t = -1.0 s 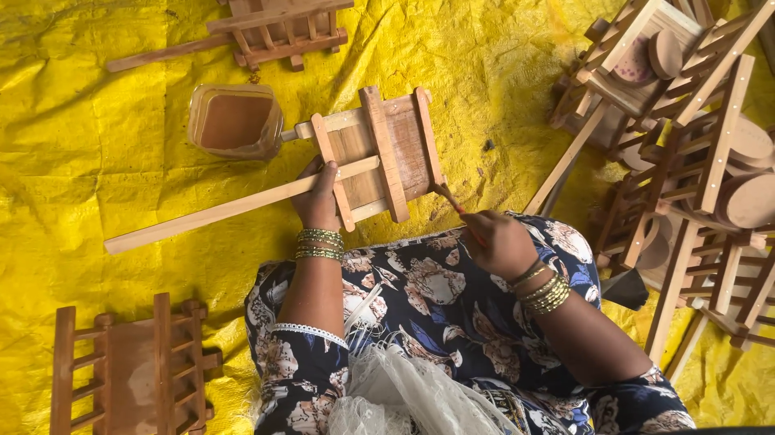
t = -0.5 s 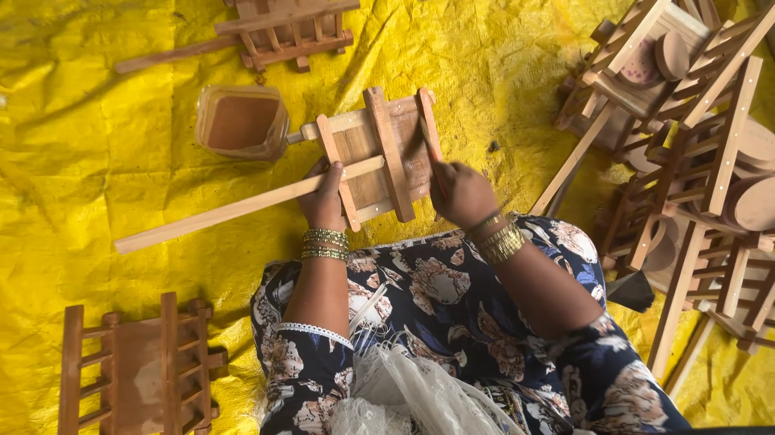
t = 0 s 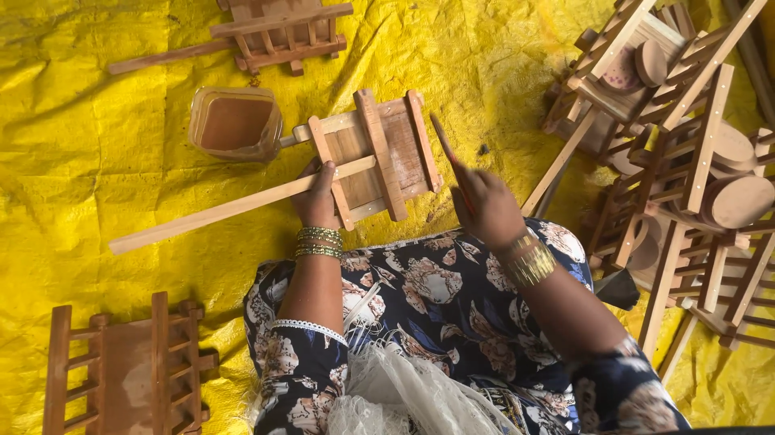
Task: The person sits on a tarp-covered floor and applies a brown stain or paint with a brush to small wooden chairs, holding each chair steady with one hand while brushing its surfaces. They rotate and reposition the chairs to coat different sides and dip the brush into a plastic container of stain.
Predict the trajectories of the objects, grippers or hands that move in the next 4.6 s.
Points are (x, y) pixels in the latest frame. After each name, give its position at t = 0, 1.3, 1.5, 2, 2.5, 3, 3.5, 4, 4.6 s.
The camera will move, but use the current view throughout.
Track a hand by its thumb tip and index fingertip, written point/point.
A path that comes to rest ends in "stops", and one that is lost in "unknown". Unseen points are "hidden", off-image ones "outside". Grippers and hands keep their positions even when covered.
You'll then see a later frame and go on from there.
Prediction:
paintbrush with orange handle: (454, 161) (450, 226) (462, 213) (449, 198) (467, 200) (455, 198) (426, 216) (422, 222) (425, 150)
left hand: (330, 162)/(324, 152) (320, 169)/(314, 160) (315, 165)/(307, 158) (319, 160)/(313, 152) (321, 158)/(313, 152) (317, 160)/(308, 156) (316, 160)/(307, 155) (315, 162)/(307, 157) (324, 164)/(315, 157)
right hand: (454, 192)/(457, 168) (457, 255)/(451, 234) (461, 240)/(463, 217) (443, 226)/(449, 204) (460, 218)/(468, 201) (458, 217)/(458, 201) (433, 239)/(428, 224) (428, 248)/(425, 226) (428, 175)/(427, 160)

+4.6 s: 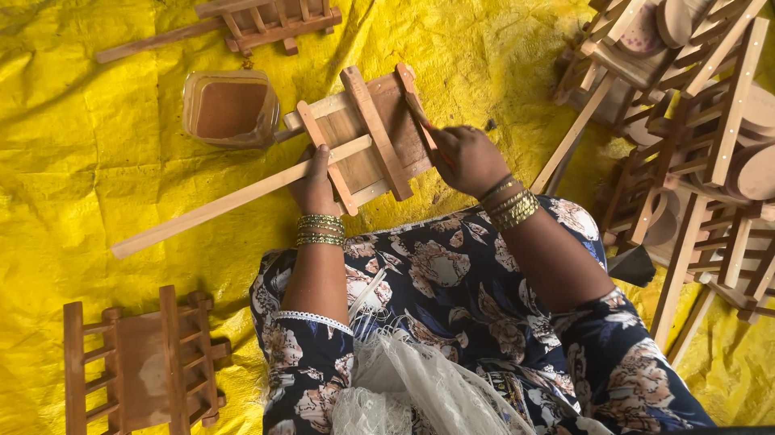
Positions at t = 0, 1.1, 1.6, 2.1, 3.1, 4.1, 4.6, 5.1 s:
small wooden cart with long pole: (364, 140) (371, 144) (370, 139) (364, 147) (384, 136) (394, 139) stops
paintbrush with orange handle: (427, 127) (442, 160) (419, 116) (431, 144) (266, 104) (283, 88) (300, 79) (302, 79)
left hand: (324, 146)/(314, 138) (330, 151)/(326, 142) (328, 141)/(320, 129) (320, 142)/(316, 126) (335, 132)/(342, 131) (365, 135)/(373, 143) stops
right hand: (432, 153)/(431, 137) (445, 182)/(442, 172) (429, 141)/(424, 122) (449, 166)/(441, 150) (253, 111)/(261, 100) (270, 78)/(279, 76) (287, 61)/(300, 65) (291, 61)/(301, 63)

